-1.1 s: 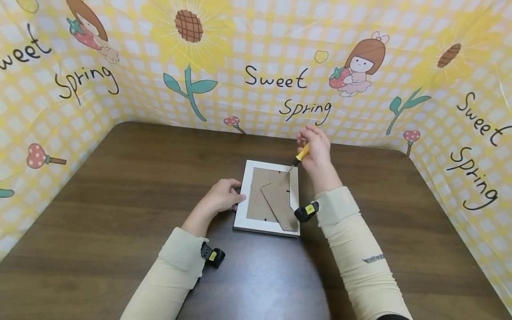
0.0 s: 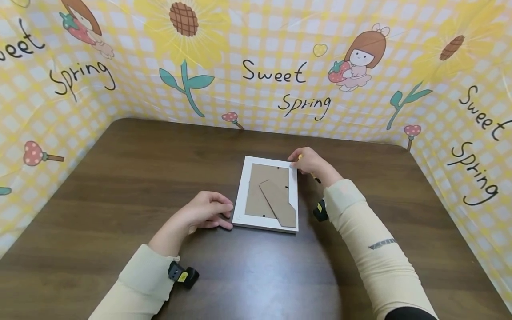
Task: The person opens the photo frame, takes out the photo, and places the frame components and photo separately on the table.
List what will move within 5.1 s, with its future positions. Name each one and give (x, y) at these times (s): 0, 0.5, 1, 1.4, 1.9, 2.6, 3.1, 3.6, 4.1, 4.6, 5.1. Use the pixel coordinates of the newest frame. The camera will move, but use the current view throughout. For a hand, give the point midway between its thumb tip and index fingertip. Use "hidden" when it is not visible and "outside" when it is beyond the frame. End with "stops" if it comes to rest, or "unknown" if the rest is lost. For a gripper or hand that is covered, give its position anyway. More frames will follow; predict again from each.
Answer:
white photo frame: (267, 193) (268, 192) (268, 190) (271, 190) (272, 189) (275, 188) stops
yellow-handled screwdriver: (307, 166) (307, 167) (311, 168) (315, 168) (319, 169) (324, 171) (325, 174) (323, 178) (323, 181) (323, 185) (322, 189)
left hand: (225, 205) (229, 206) (229, 200) (230, 198) (232, 194) (232, 187) (233, 182) (233, 178) (234, 174) (234, 172) (235, 170)
right hand: (282, 163) (282, 165) (286, 166) (290, 167) (296, 170) (301, 173) (305, 176) (308, 178) (312, 182) (312, 186) (313, 190)

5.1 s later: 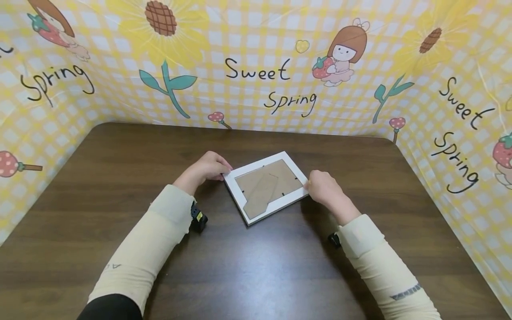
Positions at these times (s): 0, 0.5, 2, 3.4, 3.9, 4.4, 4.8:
yellow-handled screwdriver: (310, 186) (317, 166) (305, 168) (334, 165) (291, 162) (274, 171) (272, 174)
left hand: (223, 170) (211, 176) (223, 180) (230, 185) stops
right hand: (302, 187) (299, 167) (290, 171) (311, 141) (316, 145) (293, 154) (289, 158)

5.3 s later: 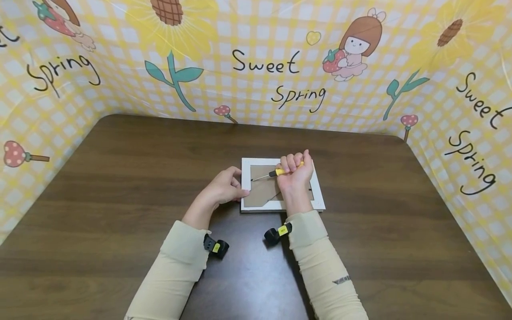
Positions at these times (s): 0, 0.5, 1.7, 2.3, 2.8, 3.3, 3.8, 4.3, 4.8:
yellow-handled screwdriver: (278, 172) (274, 168) (259, 167) (262, 166) (249, 161) (264, 165) (277, 158) (305, 150) (333, 153)
left hand: (237, 183) (237, 183) (236, 184) (236, 184) (236, 186) (236, 185) (237, 185) (232, 184) (231, 193)
right hand: (294, 157) (289, 150) (267, 144) (271, 145) (246, 145) (271, 142) (291, 137) (303, 125) (305, 139)

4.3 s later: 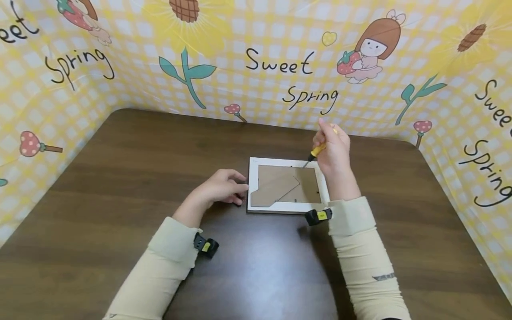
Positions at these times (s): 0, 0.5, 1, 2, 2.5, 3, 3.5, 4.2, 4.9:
yellow-handled screwdriver: (316, 152) (344, 156) (338, 169) (340, 175) (344, 178) (343, 183) (345, 190) (345, 197) (347, 203)
left hand: (240, 183) (239, 191) (242, 193) (241, 185) (240, 180) (241, 175) (242, 171) (244, 166) (246, 163)
right hand: (315, 127) (315, 141) (310, 164) (314, 171) (318, 176) (321, 183) (322, 188) (322, 196) (322, 203)

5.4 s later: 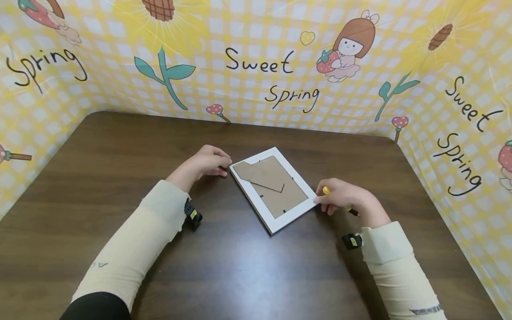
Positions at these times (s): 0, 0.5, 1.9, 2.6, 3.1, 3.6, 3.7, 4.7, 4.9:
yellow-handled screwdriver: (340, 201) (326, 164) (299, 163) (303, 165) (306, 171) (309, 175) (310, 176) (303, 164) (298, 169)
left hand: (223, 160) (220, 170) (237, 182) (237, 176) (239, 172) (240, 170) (240, 168) (232, 175) (235, 179)
right hand: (307, 198) (296, 162) (284, 164) (288, 167) (290, 172) (290, 175) (291, 177) (319, 140) (314, 149)

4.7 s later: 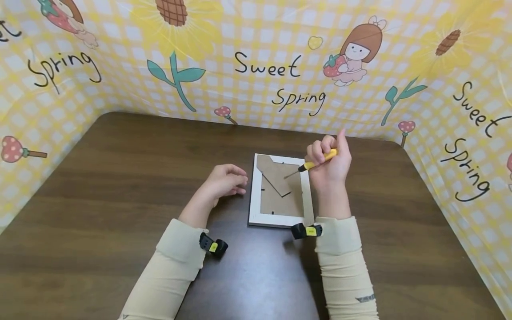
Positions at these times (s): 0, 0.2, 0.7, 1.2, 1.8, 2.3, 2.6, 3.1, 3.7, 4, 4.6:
yellow-handled screwdriver: (309, 165) (304, 171) (294, 178) (292, 181) (290, 181) (289, 181) (287, 179) (278, 176) (271, 175) (269, 176) (275, 174)
left hand: (238, 176) (241, 180) (244, 183) (245, 186) stops
right hand: (325, 142) (320, 151) (308, 160) (305, 164) (303, 167) (303, 166) (301, 163) (285, 156) (275, 156) (270, 156) (280, 152)

